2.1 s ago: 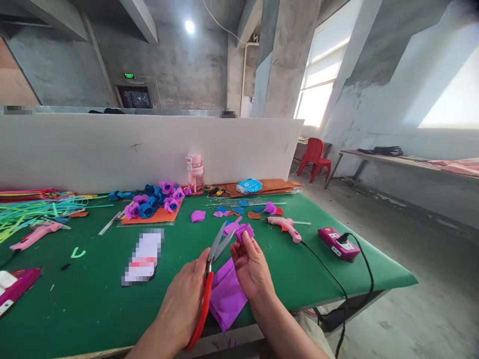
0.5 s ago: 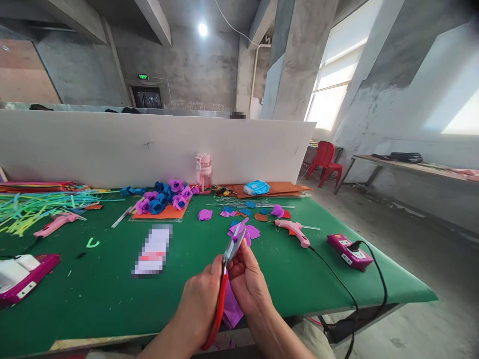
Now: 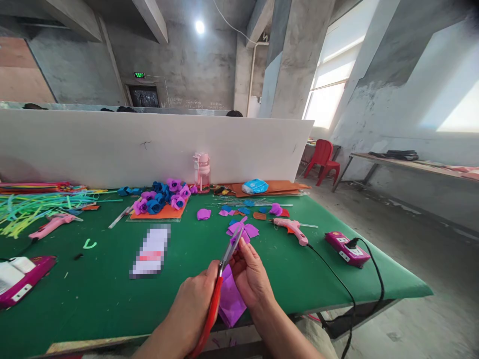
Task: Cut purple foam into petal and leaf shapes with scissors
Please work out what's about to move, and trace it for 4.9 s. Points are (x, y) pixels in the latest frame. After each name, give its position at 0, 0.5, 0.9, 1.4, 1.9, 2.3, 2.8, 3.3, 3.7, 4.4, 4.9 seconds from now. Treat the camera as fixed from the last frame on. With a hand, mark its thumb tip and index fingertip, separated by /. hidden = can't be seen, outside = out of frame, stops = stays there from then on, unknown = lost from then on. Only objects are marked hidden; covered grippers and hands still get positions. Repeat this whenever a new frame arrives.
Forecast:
red and yellow handled scissors: (220, 272) (211, 265) (218, 270) (218, 269) (219, 269) (219, 269) (218, 270) (193, 247) (200, 249) stops
small purple foam piece: (241, 236) (247, 235) (241, 239) (240, 240) (241, 239) (241, 239) (243, 240) (218, 254) (214, 266) (216, 258) (222, 255)
left hand: (212, 285)/(219, 273) (208, 278)/(214, 264) (205, 279)/(216, 263) (207, 279)/(217, 264) (209, 280)/(218, 265) (209, 283)/(218, 269) (219, 279)/(222, 275) (212, 257)/(205, 238) (210, 259)/(210, 243) (215, 259)/(212, 243) (211, 261)/(211, 241)
right hand: (240, 241)/(241, 243) (246, 237)/(246, 239) (239, 241)/(238, 238) (236, 244)/(235, 241) (237, 244)/(237, 239) (238, 243)/(238, 240) (241, 241)/(242, 242) (217, 256)/(216, 256) (208, 269)/(213, 270) (218, 258)/(218, 258) (222, 254)/(222, 253)

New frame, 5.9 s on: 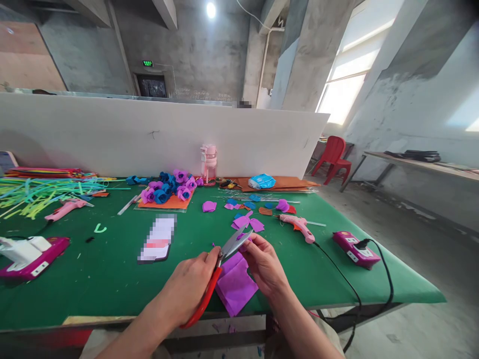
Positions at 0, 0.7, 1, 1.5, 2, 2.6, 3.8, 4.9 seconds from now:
red and yellow handled scissors: (219, 260) (219, 260) (219, 260) (219, 261) (216, 264) (213, 268) (204, 247) (200, 242)
small purple foam piece: (245, 236) (245, 237) (245, 237) (246, 236) (247, 239) (247, 242) (240, 250) (225, 248)
left hand: (201, 274)/(221, 249) (201, 271)/(220, 249) (206, 270)/(221, 249) (203, 268)/(221, 252) (198, 275)/(219, 259) (192, 283)/(215, 271) (217, 258)/(215, 243) (220, 250)/(209, 235)
right hand: (243, 239)/(244, 240) (244, 239)/(245, 239) (244, 239)/(246, 239) (244, 240)/(245, 239) (244, 243)/(244, 242) (242, 246)/(242, 246) (238, 249)/(238, 251) (224, 249)/(222, 247)

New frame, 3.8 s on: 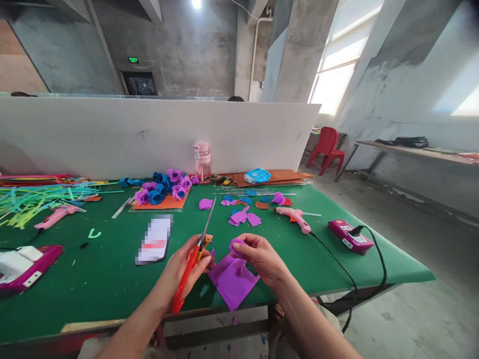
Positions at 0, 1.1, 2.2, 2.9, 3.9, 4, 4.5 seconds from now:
red and yellow handled scissors: (201, 245) (196, 240) (211, 262) (211, 263) (212, 263) (211, 263) (206, 257)
small purple foam piece: (237, 245) (221, 245) (244, 237) stops
left hand: (214, 255)/(212, 240) (217, 247)/(206, 233) (190, 279)/(213, 259) (190, 275)/(213, 264) (190, 277)/(213, 263) (190, 277)/(213, 264) (211, 268)/(211, 267)
right hand: (235, 245)/(235, 247) (221, 246)/(219, 244) (236, 239)/(236, 244) (237, 240)/(237, 245) (237, 239)/(236, 244) (238, 239)/(236, 243) (239, 237)/(238, 239)

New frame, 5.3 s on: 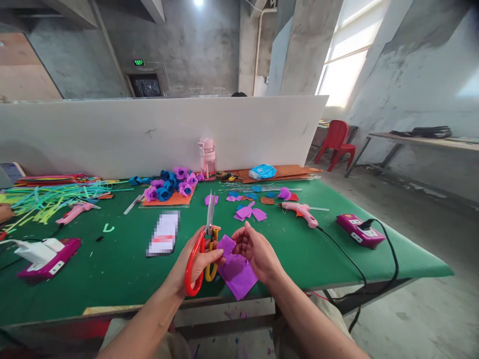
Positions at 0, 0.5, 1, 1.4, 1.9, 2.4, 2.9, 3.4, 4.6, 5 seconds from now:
red and yellow handled scissors: (208, 232) (204, 228) (204, 230) (208, 230) (205, 228) (205, 227) (204, 228) (206, 229) (185, 229) (198, 231)
small purple foam piece: (226, 245) (223, 250) (228, 240) (227, 246) (226, 243) (225, 243) (224, 243) (224, 243) (228, 207) (228, 207)
left hand: (226, 250)/(220, 231) (220, 242)/(214, 225) (223, 242)/(215, 227) (226, 244)/(218, 227) (224, 238)/(215, 224) (220, 237)/(215, 226) (220, 242)/(215, 228) (222, 243)/(216, 227) (198, 237)/(195, 226) (200, 246)/(201, 229)
right hand: (243, 222)/(235, 239) (222, 251)/(227, 250) (229, 241)/(229, 243) (228, 242)/(229, 243) (226, 241)/(229, 246) (223, 247)/(224, 250) (237, 228)/(229, 242) (225, 241)/(228, 247) (263, 238)/(263, 245) (274, 239)/(272, 246)

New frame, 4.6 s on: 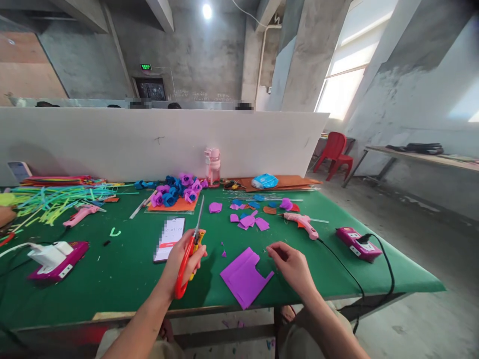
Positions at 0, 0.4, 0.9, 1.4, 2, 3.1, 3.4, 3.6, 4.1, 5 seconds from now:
red and yellow handled scissors: (195, 237) (206, 239) (234, 227) (234, 215) (219, 243) (222, 246) stops
notched purple foam sheet: (245, 277) (245, 277) (245, 277) (245, 277) (242, 276) (319, 174) (312, 201) stops
purple foam flower: (286, 204) (286, 204) (286, 204) (286, 204) (286, 204) (286, 204) (286, 203) hidden hidden (203, 238)
left hand: (208, 245)/(204, 235) (208, 254)/(209, 238) (228, 227)/(234, 225) (228, 219)/(234, 214) (218, 248)/(216, 244) (219, 257)/(220, 245) (218, 257)/(220, 246) (218, 258)/(221, 247) (218, 253)/(219, 241) (197, 246)/(204, 251)
right hand: (268, 249)/(268, 254) (279, 250)/(276, 257) (281, 253)/(280, 260) (284, 256)/(282, 262) (254, 310)/(243, 279) (326, 180)/(326, 177) (289, 198)/(287, 199) (273, 209)/(273, 208) (272, 189)/(271, 192) (240, 272)/(225, 263)

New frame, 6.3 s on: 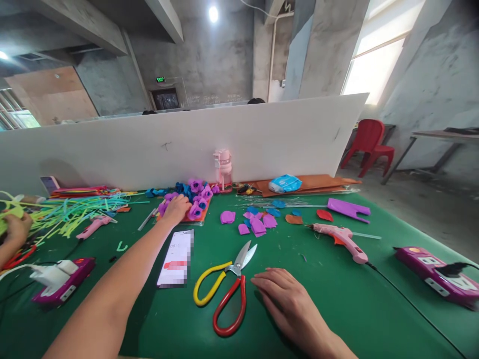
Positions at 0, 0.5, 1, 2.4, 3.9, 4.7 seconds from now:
left hand: (190, 207)/(191, 210) (193, 215)/(200, 214) (188, 211)/(197, 212) (267, 178)/(266, 180) (246, 195)/(243, 191) (204, 201)/(205, 200)
right hand: (264, 289)/(249, 284) (265, 289)/(250, 287) (265, 290)/(252, 286) (304, 271)/(291, 264) (298, 258)/(287, 246) (300, 257)/(289, 252)

